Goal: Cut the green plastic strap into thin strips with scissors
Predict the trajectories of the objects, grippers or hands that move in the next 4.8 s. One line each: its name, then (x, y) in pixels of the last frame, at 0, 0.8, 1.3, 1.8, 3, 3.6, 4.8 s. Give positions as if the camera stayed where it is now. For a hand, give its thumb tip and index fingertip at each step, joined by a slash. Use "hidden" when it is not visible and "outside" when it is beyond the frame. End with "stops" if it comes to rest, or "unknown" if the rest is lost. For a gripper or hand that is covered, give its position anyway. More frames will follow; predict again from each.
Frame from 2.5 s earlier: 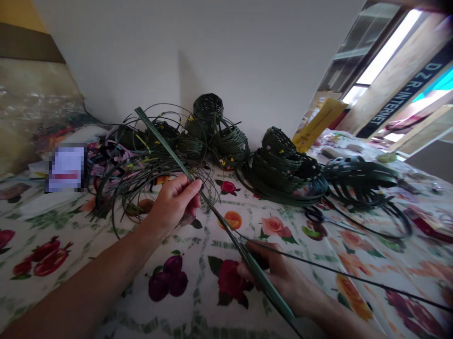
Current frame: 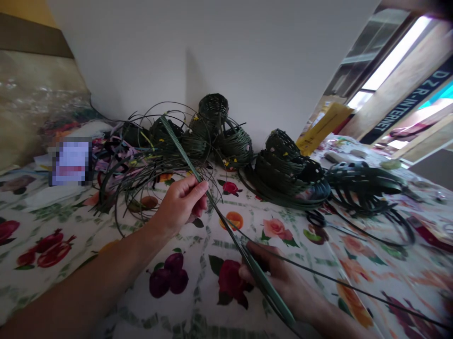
right hand: (238, 265)/(248, 273) (237, 266)/(247, 274) (239, 267)/(255, 279) (239, 264)/(248, 274) (239, 262)/(248, 272) (238, 263)/(250, 274) (239, 264)/(245, 270)

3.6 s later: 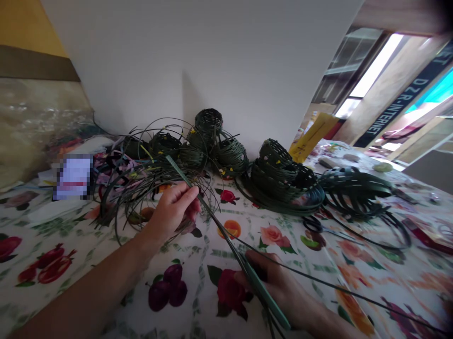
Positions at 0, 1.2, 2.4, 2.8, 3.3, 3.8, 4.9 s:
green plastic strap: (196, 193) (196, 195) (204, 202) (203, 201) (198, 198) (203, 201) (203, 201)
right hand: (235, 272)/(247, 284) (236, 273)/(243, 279) (237, 277)/(236, 278) (234, 279)/(244, 291) (236, 277)/(248, 286) unknown

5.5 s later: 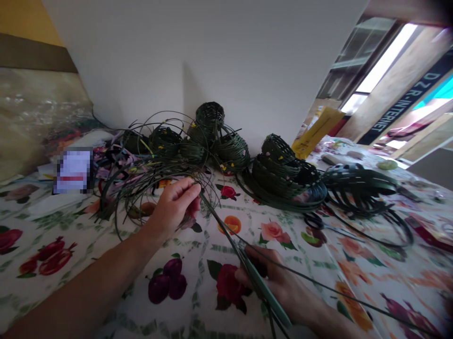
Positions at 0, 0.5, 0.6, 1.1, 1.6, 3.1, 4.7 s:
green plastic strap: (202, 194) (203, 195) (203, 195) (205, 196) (206, 197) (210, 200) (214, 203)
left hand: (203, 186)/(197, 201) (206, 188)/(199, 204) (204, 187)/(199, 203) (206, 190)/(203, 207) (206, 190)/(202, 207) (214, 197)/(207, 214) (216, 200)/(212, 217)

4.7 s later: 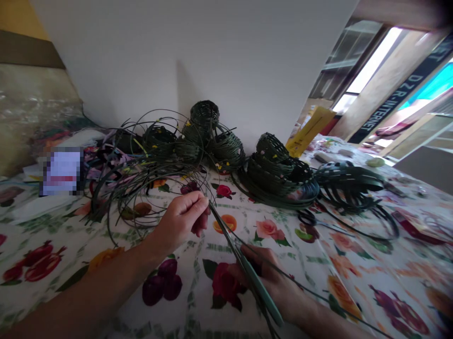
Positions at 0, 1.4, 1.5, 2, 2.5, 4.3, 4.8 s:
green-handled scissors: (241, 258) (236, 244) (236, 244) (242, 234) hidden hidden hidden
green plastic strap: (209, 202) (217, 218) (218, 218) (219, 215) (215, 200) (346, 262) (339, 260)
left hand: (210, 199)/(206, 216) (219, 216)/(217, 224) (219, 216)/(216, 224) (219, 210)/(217, 219) (200, 190)/(196, 195) (298, 255)/(296, 252) (290, 242)/(284, 238)
right hand: (232, 265)/(244, 276) (228, 249)/(241, 261) (228, 250)/(242, 261) (238, 237)/(248, 252) unknown

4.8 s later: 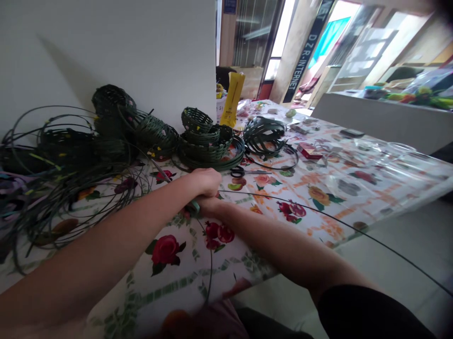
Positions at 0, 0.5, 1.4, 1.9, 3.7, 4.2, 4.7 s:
green-handled scissors: hidden (188, 194) (217, 149) (217, 152) (260, 143) (243, 145) (225, 148)
green plastic strap: (248, 193) (259, 167) (192, 164) (193, 171) (131, 176) (145, 171) (140, 172)
left hand: (216, 195)/(211, 194) (222, 168)/(223, 172) (170, 183)/(168, 182) (165, 198)/(166, 199) outside outside outside

